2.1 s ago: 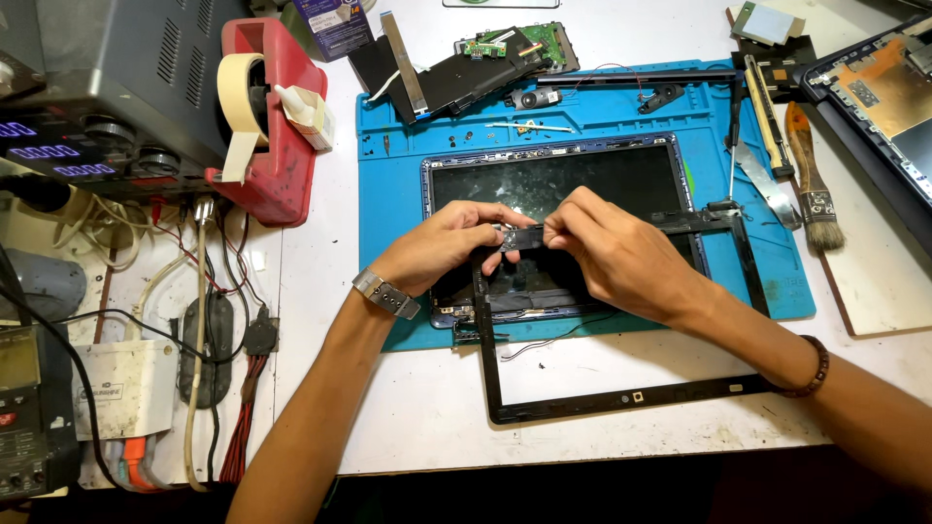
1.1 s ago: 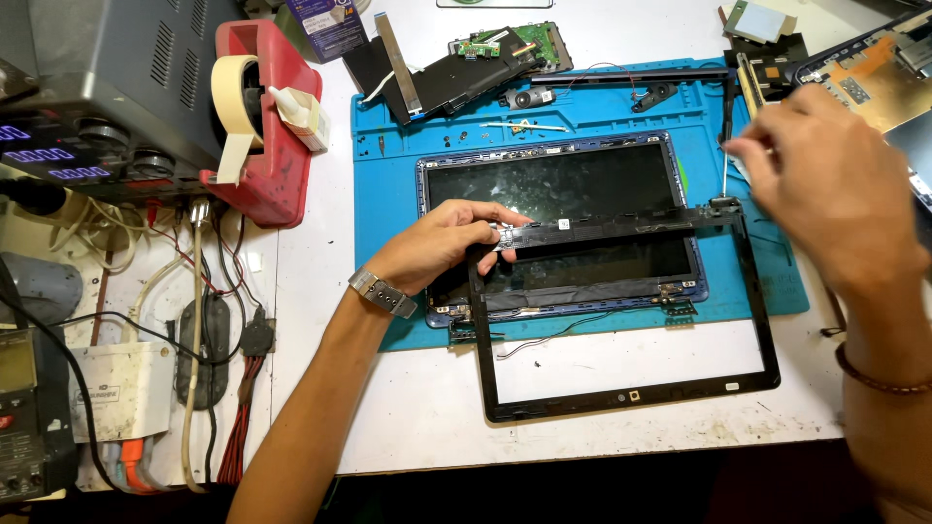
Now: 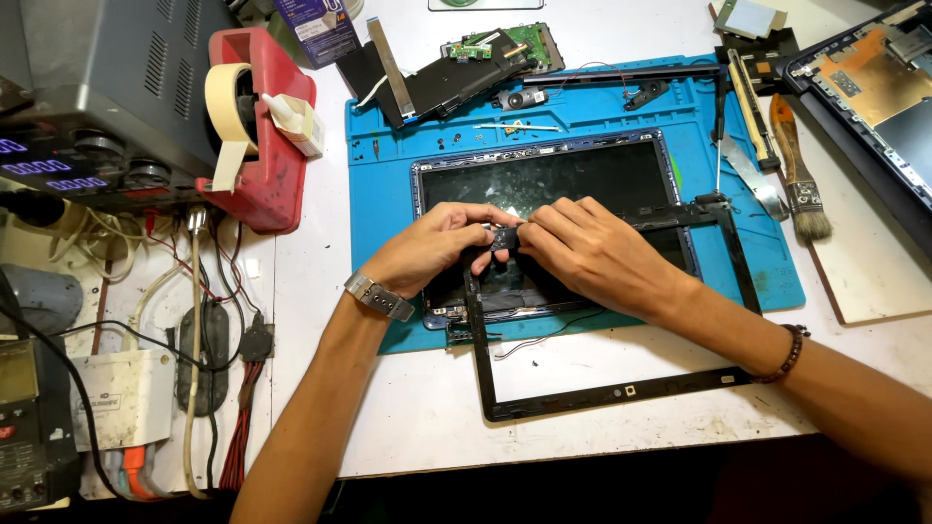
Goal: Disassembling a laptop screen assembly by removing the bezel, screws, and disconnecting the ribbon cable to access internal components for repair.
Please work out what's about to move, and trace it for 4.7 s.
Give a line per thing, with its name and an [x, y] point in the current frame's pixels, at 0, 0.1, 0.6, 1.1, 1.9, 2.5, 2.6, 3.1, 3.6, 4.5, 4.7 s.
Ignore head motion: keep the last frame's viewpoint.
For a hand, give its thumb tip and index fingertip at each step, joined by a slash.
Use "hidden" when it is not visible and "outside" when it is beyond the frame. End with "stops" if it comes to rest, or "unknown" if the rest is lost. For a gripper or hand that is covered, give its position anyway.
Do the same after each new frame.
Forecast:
right hand: [527, 242]/[532, 241] [531, 240]/[532, 237] [533, 244]/[530, 243] [529, 243]/[530, 241] [532, 244]/[535, 244] [529, 244]/[534, 243] [532, 245]/[537, 244] [542, 247]/[547, 241] [757, 188]/[769, 174] [535, 242]/[531, 244] [534, 238]/[529, 240]

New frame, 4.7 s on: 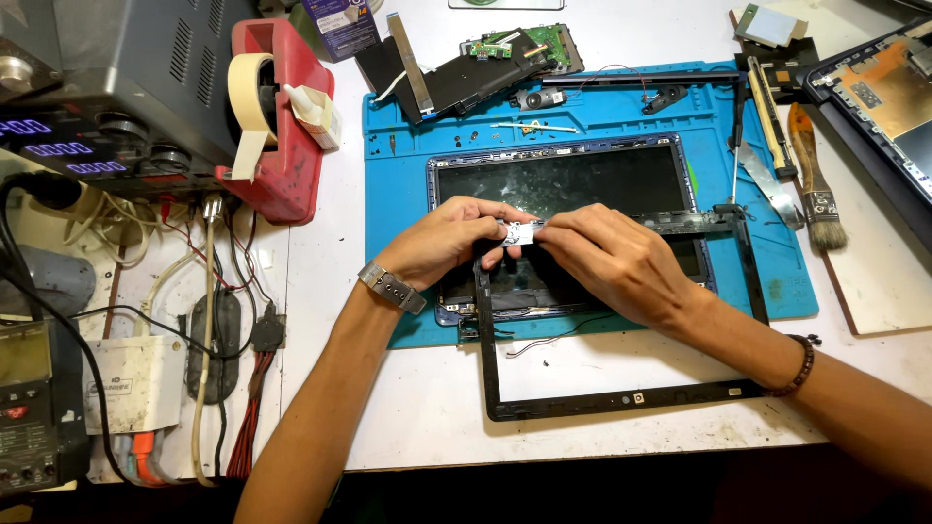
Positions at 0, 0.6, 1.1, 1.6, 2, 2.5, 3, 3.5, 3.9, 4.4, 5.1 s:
black laptop screen bezel: [625, 314] [624, 316] [608, 318] [609, 316] [612, 315] [610, 317] stops
right hand: [550, 237]/[546, 238] [557, 232]/[550, 199] [539, 254]/[544, 260] [547, 250]/[546, 257] [535, 246]/[551, 255] [539, 251]/[550, 258] stops

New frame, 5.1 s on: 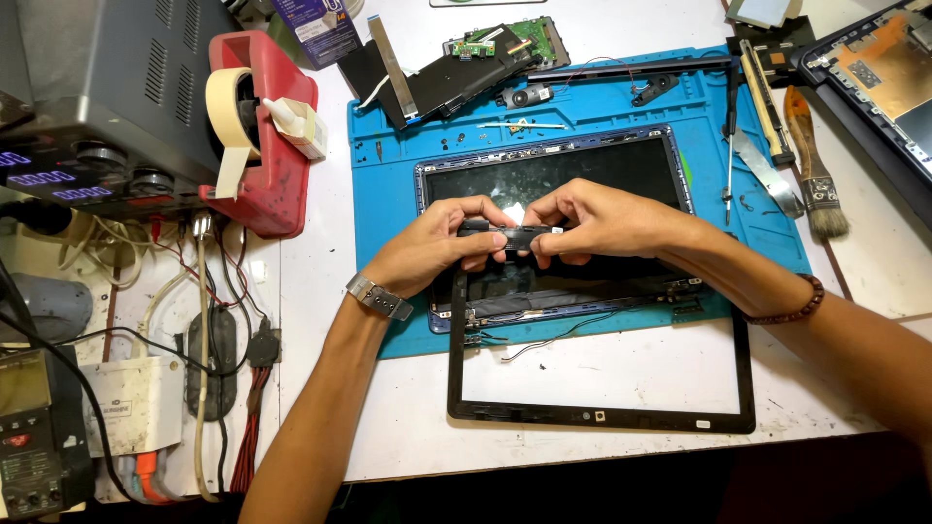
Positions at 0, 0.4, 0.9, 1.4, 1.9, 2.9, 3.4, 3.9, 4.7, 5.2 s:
black laptop screen bezel: [599, 325] [601, 323] [599, 325] [600, 326] [602, 327] [598, 328] [598, 328] [598, 328] [607, 326] [625, 311]
left hand: [506, 244]/[513, 230] [505, 245]/[512, 230] [505, 244]/[509, 229] [504, 245]/[511, 231] [506, 246]/[512, 232] [509, 245]/[511, 232] [508, 243]/[511, 232] [508, 245]/[510, 232] [485, 220]/[507, 227] [484, 224]/[509, 218]
right hand: [529, 256]/[537, 261] [526, 256]/[539, 258] [521, 255]/[534, 262] [527, 256]/[535, 263] [519, 258]/[533, 262] [524, 257]/[530, 260] [528, 258]/[532, 260] [528, 255]/[532, 260] [573, 260]/[519, 252] [575, 242]/[569, 237]

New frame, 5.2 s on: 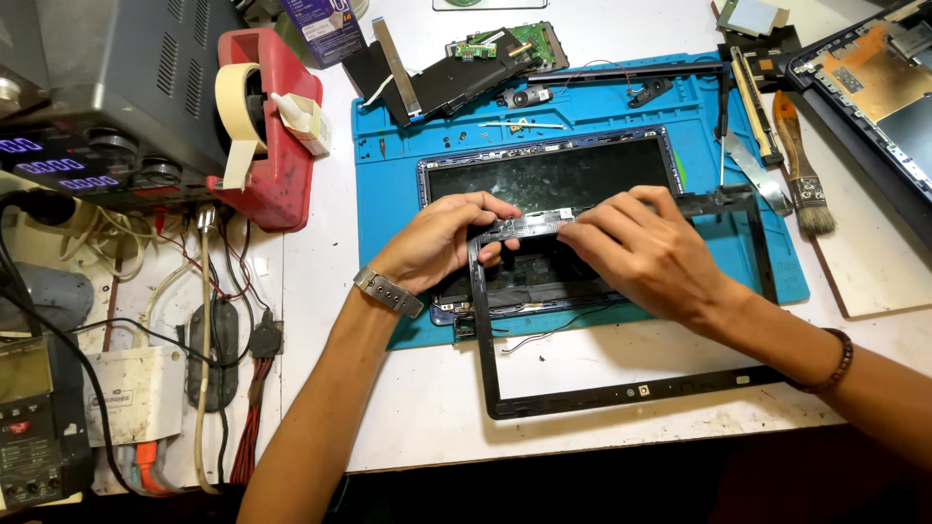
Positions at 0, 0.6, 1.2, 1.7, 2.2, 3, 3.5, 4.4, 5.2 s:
black laptop screen bezel: [626, 303] [623, 300] [609, 308] [605, 308] [610, 305] [615, 305] [610, 312] [617, 306] [619, 305]
left hand: [489, 218]/[513, 213] [493, 215]/[518, 214] [496, 229]/[498, 203] [493, 228]/[494, 205] [492, 223]/[494, 204] [495, 226]/[495, 205] [490, 219]/[491, 205] [498, 219]/[496, 207] [500, 226]/[498, 211]
right hand: [577, 236]/[572, 231] [716, 172]/[720, 148] [518, 240]/[514, 241] [513, 235]/[520, 239] [510, 235]/[520, 236] [501, 240]/[524, 237] [516, 238]/[506, 228] [515, 226]/[519, 225] [516, 234]/[526, 234]

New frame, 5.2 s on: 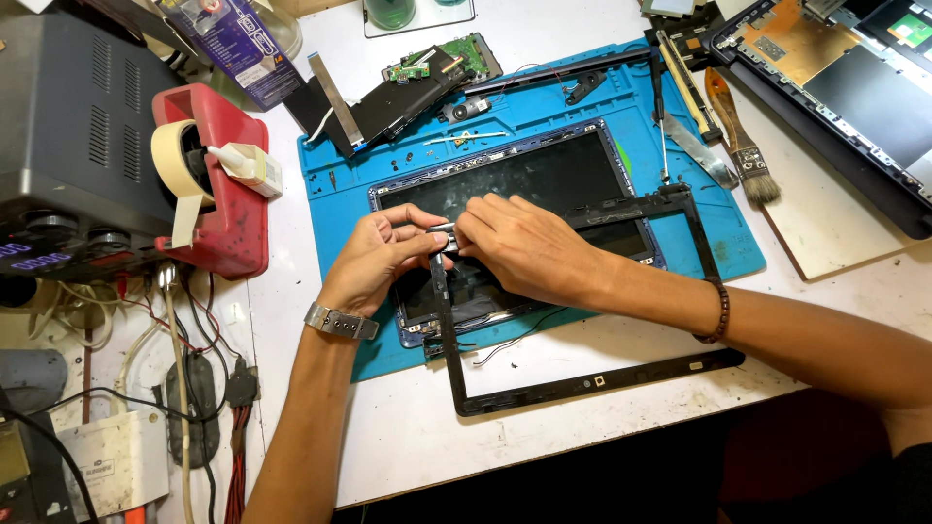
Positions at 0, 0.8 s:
right hand: [467, 247]/[476, 245] [686, 180]/[689, 160]

